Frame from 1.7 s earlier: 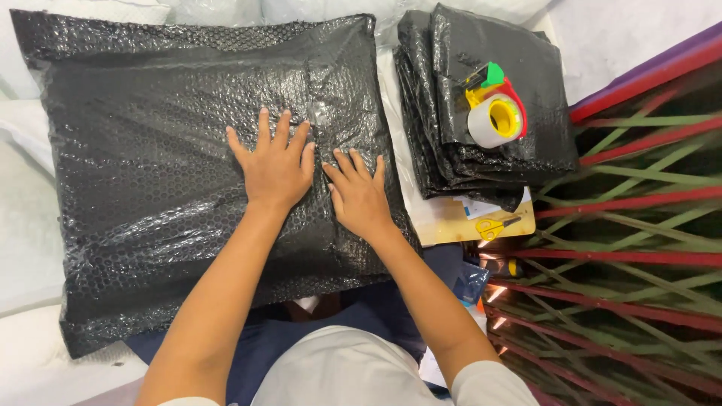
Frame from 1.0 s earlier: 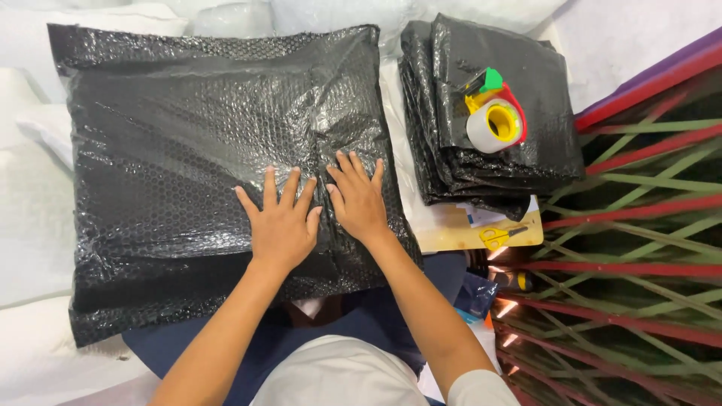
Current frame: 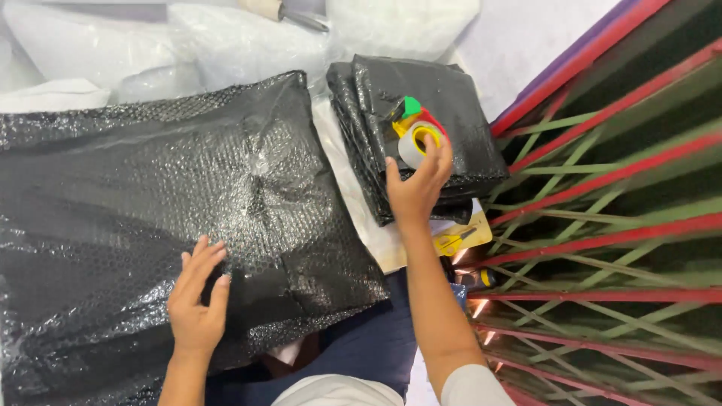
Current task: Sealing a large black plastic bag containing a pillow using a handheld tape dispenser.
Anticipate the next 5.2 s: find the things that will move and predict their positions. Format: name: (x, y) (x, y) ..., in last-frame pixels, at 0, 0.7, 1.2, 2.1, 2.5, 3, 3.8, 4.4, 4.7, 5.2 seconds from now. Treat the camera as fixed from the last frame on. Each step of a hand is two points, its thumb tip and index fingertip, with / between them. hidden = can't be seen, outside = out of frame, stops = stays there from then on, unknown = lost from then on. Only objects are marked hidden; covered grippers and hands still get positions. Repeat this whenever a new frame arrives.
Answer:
yellow, red and green tape dispenser: (419, 134) (354, 192) (245, 306) (250, 343) (247, 346) (251, 349) (240, 359) (176, 342) (260, 280) (413, 159)
left hand: (223, 276)/(225, 255) (274, 268)/(263, 234) (247, 310)/(228, 275) (253, 324)/(251, 299) (244, 330)/(244, 304) (250, 332)/(251, 320) (243, 336)/(255, 331) (121, 331)/(178, 303) (208, 270)/(254, 254) (230, 248)/(210, 219)
right hand: (391, 160)/(427, 136) (362, 216)/(387, 169) (253, 318)/(259, 245) (255, 300)/(265, 301) (256, 301)/(265, 302) (257, 302)/(261, 304) (254, 315)/(257, 317) (259, 293)/(264, 297) (300, 288)/(293, 293) (452, 174)/(448, 185)

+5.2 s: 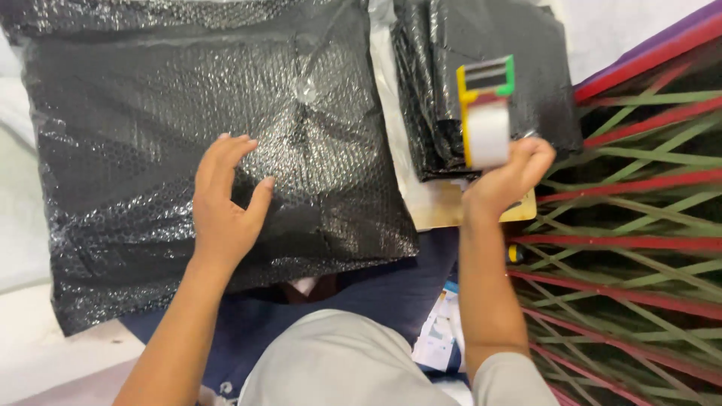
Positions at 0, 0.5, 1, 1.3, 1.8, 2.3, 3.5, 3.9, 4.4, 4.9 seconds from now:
yellow, red and green tape dispenser: (486, 113) (507, 74) stops
large black bubble-wrap bag with pillow: (214, 141) (214, 141) (214, 141) (214, 141) (214, 141) (214, 141) (214, 141) (207, 165) stops
small piece of clear tape: hidden hidden (331, 231) (304, 252) (291, 252) (271, 289) (302, 284) (299, 265) hidden hidden
left hand: (272, 178)/(255, 143) (288, 225)/(274, 188) (299, 238)/(289, 209) (304, 255)/(303, 246) (285, 248)/(290, 245) (260, 286)/(258, 223) (264, 298)/(267, 274) (258, 279)/(256, 270) (254, 272)/(255, 267) (258, 269)/(259, 265)
right hand: (529, 138)/(521, 151) (536, 86)/(533, 89) (333, 225)/(341, 216) (306, 253)/(316, 236) (321, 301)/(301, 231) (295, 265)/(275, 287) (307, 291)/(308, 278) (308, 266)/(300, 268) (304, 262)/(301, 263) (309, 271)/(304, 269)

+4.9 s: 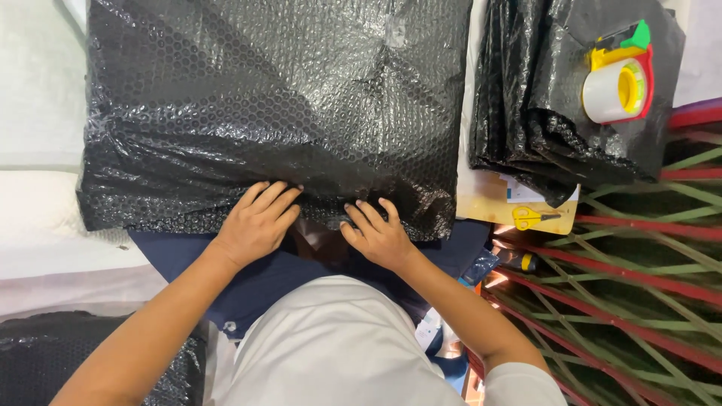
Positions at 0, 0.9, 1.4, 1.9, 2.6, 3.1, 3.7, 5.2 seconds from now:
left hand: (297, 214)/(298, 210) (294, 213)/(300, 202) (295, 215)/(304, 207) (303, 217)/(310, 211) (306, 195)/(310, 195) (304, 187)/(309, 186) (302, 187)/(308, 188) (304, 175)/(306, 176)
right hand: (348, 229)/(342, 226) (341, 217)/(333, 212) (338, 213)/(332, 211) (345, 215)/(341, 213) (349, 206)/(354, 208) (347, 195)/(356, 194) (337, 200)/(342, 203) (341, 193)/(350, 192)

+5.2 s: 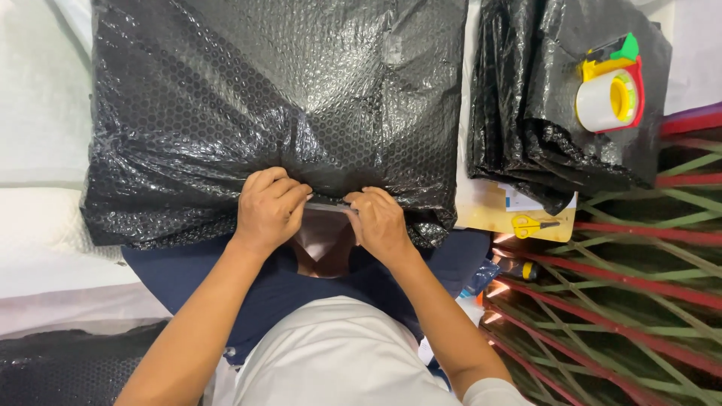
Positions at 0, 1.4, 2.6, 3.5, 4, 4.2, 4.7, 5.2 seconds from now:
large black bubble-wrap bag with pillow: (276, 99) (271, 97) (266, 102) (263, 105) (261, 106) (260, 109) stops
right hand: (343, 207)/(351, 206) (343, 205)/(352, 205) (344, 203)/(354, 207) (333, 213)/(334, 211) (335, 199)/(335, 199) (333, 199)/(334, 196) (329, 197)/(332, 195) (327, 193)/(332, 192)

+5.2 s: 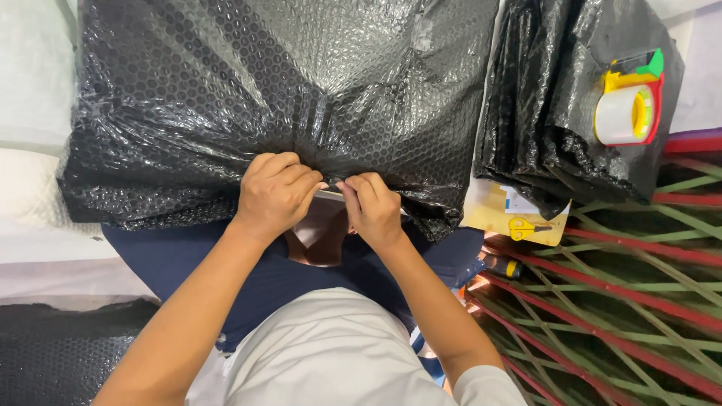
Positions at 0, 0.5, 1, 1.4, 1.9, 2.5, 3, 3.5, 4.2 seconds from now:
large black bubble-wrap bag with pillow: (279, 88) (286, 83) (292, 75) (298, 67) (303, 62) (310, 66) (325, 64) (342, 61) (367, 60)
left hand: (323, 177)/(318, 177) (323, 178)/(320, 177) (324, 181)/(328, 182) (322, 181)/(334, 179) (318, 188)/(336, 180) (310, 196)/(329, 184) (316, 206)/(336, 196) (359, 191)/(380, 170) (388, 210)/(410, 187)
right hand: (340, 183)/(347, 183) (342, 178)/(350, 179) (343, 179)/(350, 179) (343, 179)/(356, 179) (359, 181)/(383, 176) (367, 183)/(380, 177) (404, 224)/(429, 208) (459, 219)/(453, 212) (474, 209)/(477, 206)

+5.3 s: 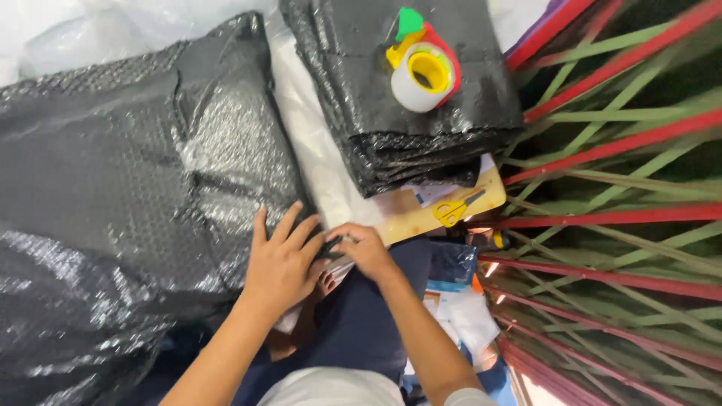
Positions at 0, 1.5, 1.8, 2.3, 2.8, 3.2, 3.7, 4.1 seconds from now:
yellow, red and green tape dispenser: (423, 65) (417, 64) (416, 73) (302, 274) (306, 305) (305, 309) (302, 313) (296, 315)
large black bubble-wrap bag with pillow: (124, 214) (43, 265) stops
left hand: (325, 262)/(324, 237) (332, 306)/(313, 256) (307, 270)/(303, 235) (311, 281)/(285, 229) (325, 327)/(302, 261) (316, 330)/(302, 264) (308, 292)/(309, 265) (296, 288)/(302, 266)
right hand: (333, 246)/(329, 238) (427, 68)/(434, 46) (432, 84)/(438, 59) (360, 255)/(351, 228) (313, 282)/(319, 285) (318, 270)/(326, 270) (311, 276)/(323, 276) (315, 266)/(324, 270)

